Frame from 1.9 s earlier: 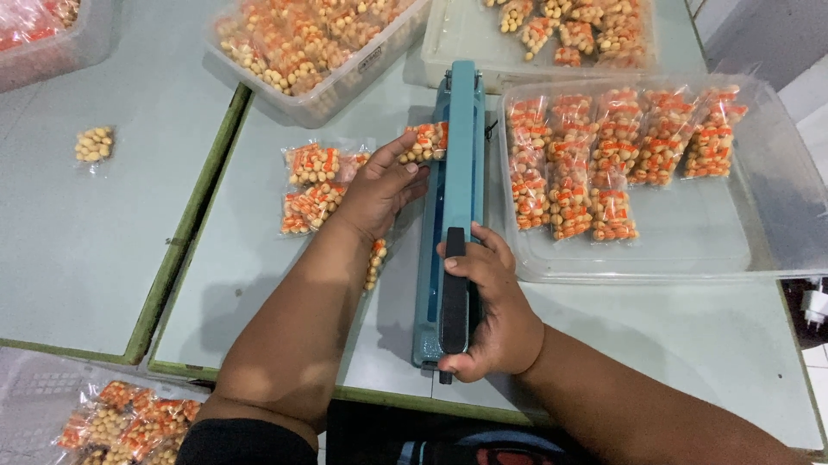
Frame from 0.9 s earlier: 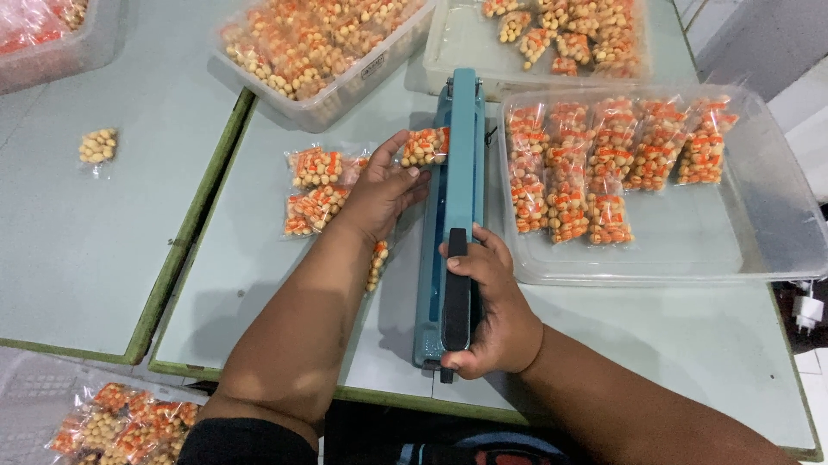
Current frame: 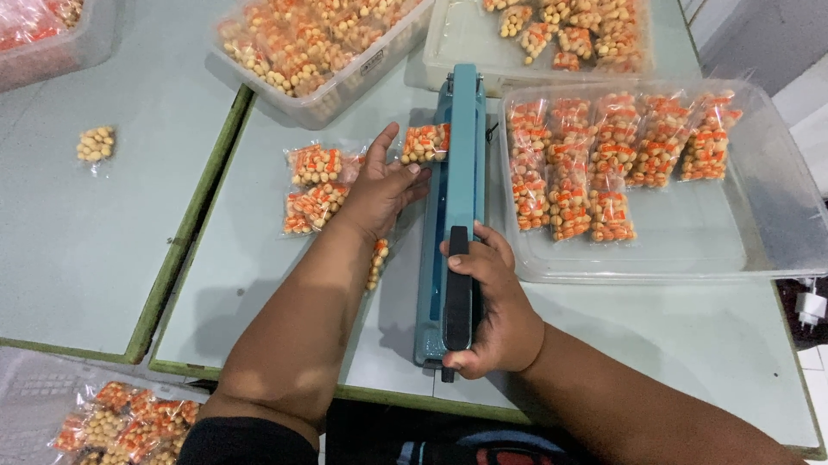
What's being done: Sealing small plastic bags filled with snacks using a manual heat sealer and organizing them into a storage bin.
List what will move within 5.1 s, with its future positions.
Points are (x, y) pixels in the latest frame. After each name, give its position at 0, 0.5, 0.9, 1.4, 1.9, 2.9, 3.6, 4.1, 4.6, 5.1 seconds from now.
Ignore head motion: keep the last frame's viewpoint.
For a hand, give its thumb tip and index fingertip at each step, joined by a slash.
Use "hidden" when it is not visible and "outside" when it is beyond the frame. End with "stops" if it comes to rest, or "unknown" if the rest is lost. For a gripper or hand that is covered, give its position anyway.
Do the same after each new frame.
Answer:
teal heat sealer with black-handled lever: (461, 220) (463, 211) (467, 191) stops
small orange-printed snack bag: (426, 143) (423, 144) (412, 149) (417, 144) (425, 141) (427, 140) (427, 139) (428, 139) (423, 160) (450, 243)
left hand: (420, 175)/(397, 131) (423, 168)/(414, 129) (422, 166)/(408, 126) (422, 162)/(400, 132) (412, 155)/(408, 141) (408, 154)/(412, 143) (408, 155)/(412, 145) (409, 158)/(413, 147) (401, 182)/(412, 158) (442, 261)/(452, 233)
right hand: (442, 372)/(448, 267) (455, 351)/(456, 245) (536, 185)/(473, 168) (492, 126)/(496, 117) (477, 121)/(477, 123) (477, 125)/(481, 133) (479, 134)/(478, 139) (480, 133)/(478, 134) (480, 152)/(484, 156) (483, 256)/(483, 251)

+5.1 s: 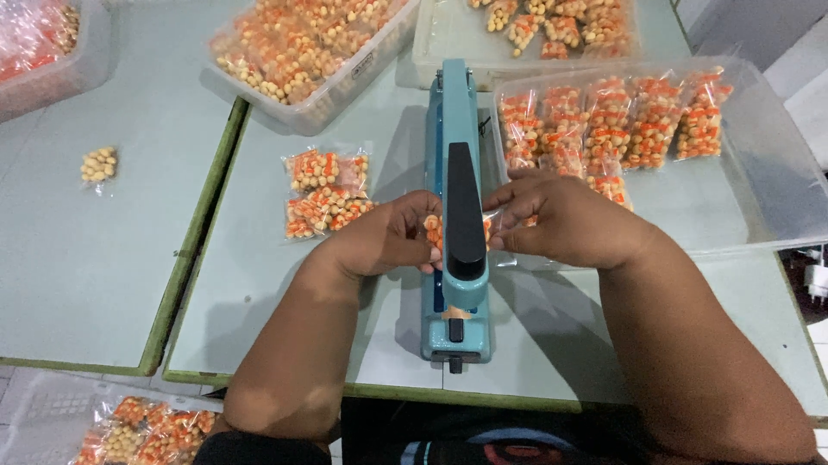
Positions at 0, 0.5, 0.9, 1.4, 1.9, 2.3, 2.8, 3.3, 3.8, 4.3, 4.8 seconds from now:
small orange-printed snack bag: (448, 234) (423, 228) (306, 197) hidden hidden hidden hidden (295, 197) (271, 196) stops
small orange-printed snack bag: (699, 134) (699, 134) (699, 134) (699, 134) (699, 134) (695, 141) (693, 146) (721, 144) (578, 242) (511, 260) (448, 277)
left hand: (442, 254)/(450, 226) (410, 245)/(416, 216) (284, 192)/(284, 191) (316, 175)/(293, 173) (310, 161)/(281, 173) (300, 160)/(273, 177) (304, 159)/(276, 174) (304, 155)/(277, 163) (434, 217)/(433, 198) (478, 257)/(486, 236) (459, 253)/(474, 254)
right hand: (482, 246)/(482, 241) (565, 194)/(553, 206) (653, 137)/(654, 144) (748, 97)/(752, 82) (708, 112)/(730, 85) (687, 111)/(708, 118) (700, 117)/(708, 121) (744, 111)/(778, 116) (591, 219)/(613, 225) (488, 252)/(494, 248) (501, 273)/(508, 267)

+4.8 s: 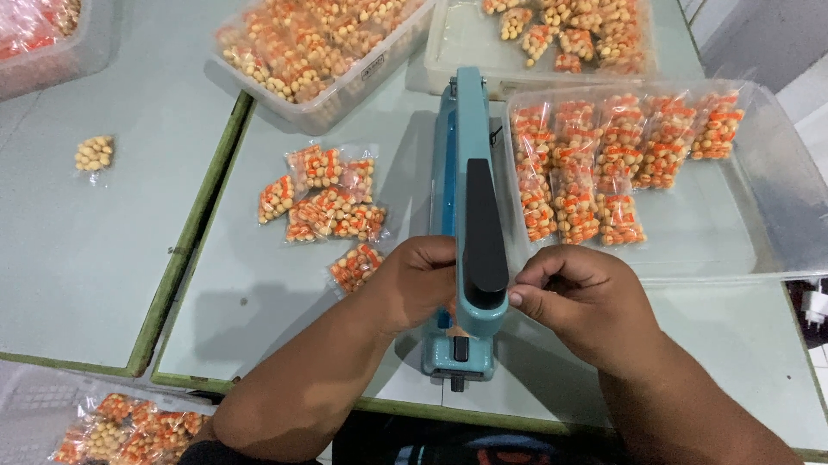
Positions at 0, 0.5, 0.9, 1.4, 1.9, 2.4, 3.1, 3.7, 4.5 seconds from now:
teal heat sealer with black-handled lever: (477, 192) (477, 192) (477, 192) (477, 192) (477, 192) (477, 192) (477, 192) (477, 192) (470, 220)
small orange-printed snack bag: (459, 300) (456, 300) (460, 316) (466, 319) (459, 312) (434, 209) (435, 148) stops
left hand: (469, 271)/(483, 273) (469, 257)/(483, 258) (482, 260)/(496, 268) (487, 291)/(505, 273) (473, 277)/(491, 272) (425, 191)/(417, 170) (418, 169)/(409, 141) (419, 168)/(418, 144) (420, 169)/(418, 142)
right hand: (511, 294)/(518, 288) (523, 280)/(512, 275) (498, 276)/(491, 262) (513, 274)/(509, 280) (505, 271)/(506, 287) (489, 172)/(478, 178) (505, 128)/(499, 126) (499, 118)/(502, 118) (445, 378)/(444, 299)

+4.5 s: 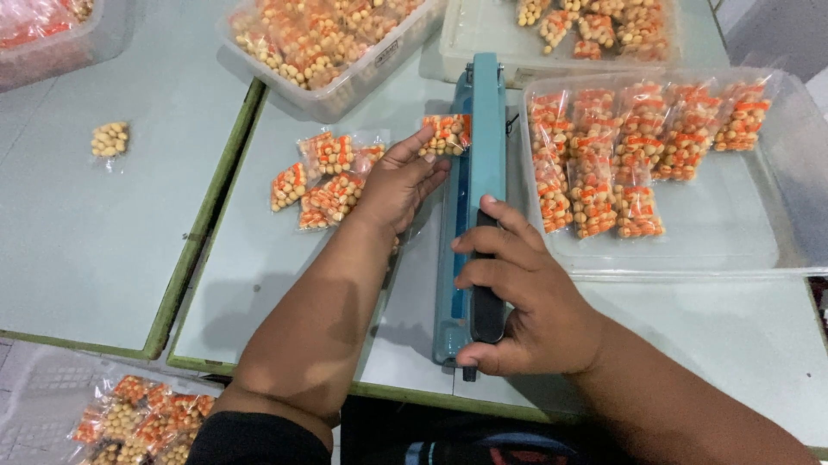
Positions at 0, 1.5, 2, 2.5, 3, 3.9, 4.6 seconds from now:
left hand: (434, 156)/(432, 129) (436, 163)/(411, 124) (435, 164)/(411, 124) (435, 165)/(410, 124) (435, 165)/(410, 124) (434, 164)/(413, 125) (435, 165)/(420, 128)

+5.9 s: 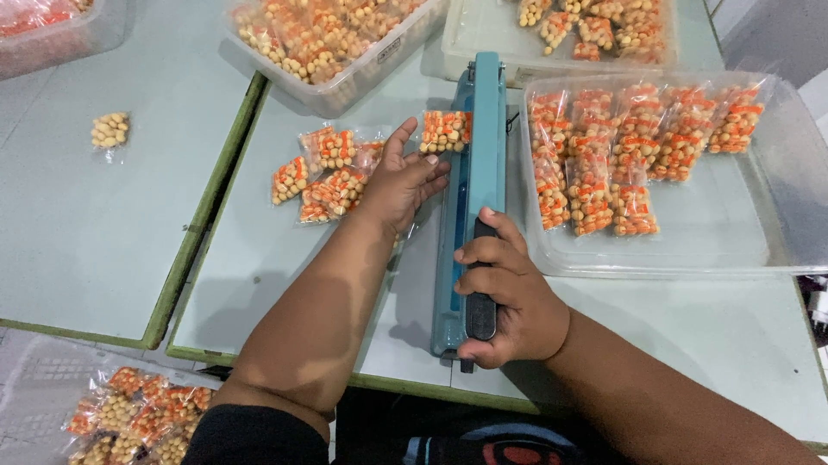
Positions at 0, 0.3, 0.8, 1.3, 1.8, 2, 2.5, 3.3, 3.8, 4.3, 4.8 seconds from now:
teal heat sealer with black-handled lever: (484, 207) (484, 205) (492, 167) stops
small orange-printed snack bag: (446, 130) (445, 131) (444, 132) (446, 131) (449, 129) (448, 128) (452, 129) (452, 183) (465, 220) (454, 215) (327, 188)
left hand: (436, 163)/(412, 124) (437, 161)/(413, 123) (436, 154)/(415, 122) (431, 145)/(417, 125) (430, 145)/(429, 131) (430, 147)/(430, 131) (431, 147)/(436, 134) (453, 193)/(452, 169) (476, 243)/(472, 201) (453, 229)/(453, 202) (309, 170)/(312, 167)
right hand: (456, 363)/(458, 294) (455, 355)/(460, 295) (542, 184)/(471, 188) (509, 122)/(504, 120) (513, 121)/(508, 114) (517, 121)/(513, 115) (520, 110)/(519, 107) (524, 168)/(525, 171) (519, 224)/(527, 223) (542, 233)/(537, 237) (717, 178)/(709, 189)

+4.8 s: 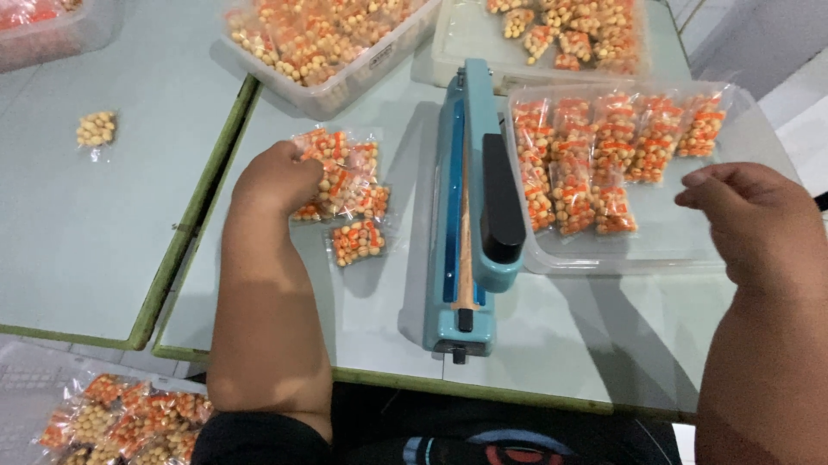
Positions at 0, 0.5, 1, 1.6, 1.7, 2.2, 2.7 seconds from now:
small orange-printed snack bag: (326, 185) hidden hidden (299, 174) stops
small orange-printed snack bag: (613, 211) (615, 211) (626, 209) (532, 304) (512, 304) (466, 281) (459, 254)
left hand: (306, 168)/(307, 167) (341, 159)/(328, 180) (346, 160)/(333, 174) (424, 197)/(423, 187) (454, 246)/(465, 217) (493, 280)/(502, 266) (475, 219)/(486, 220)
right hand: (691, 177)/(684, 187) (607, 178)/(619, 190) (629, 177)/(643, 191) (555, 294)/(557, 289) (529, 287)/(529, 282) (507, 253)/(511, 251) (493, 220)/(490, 220)

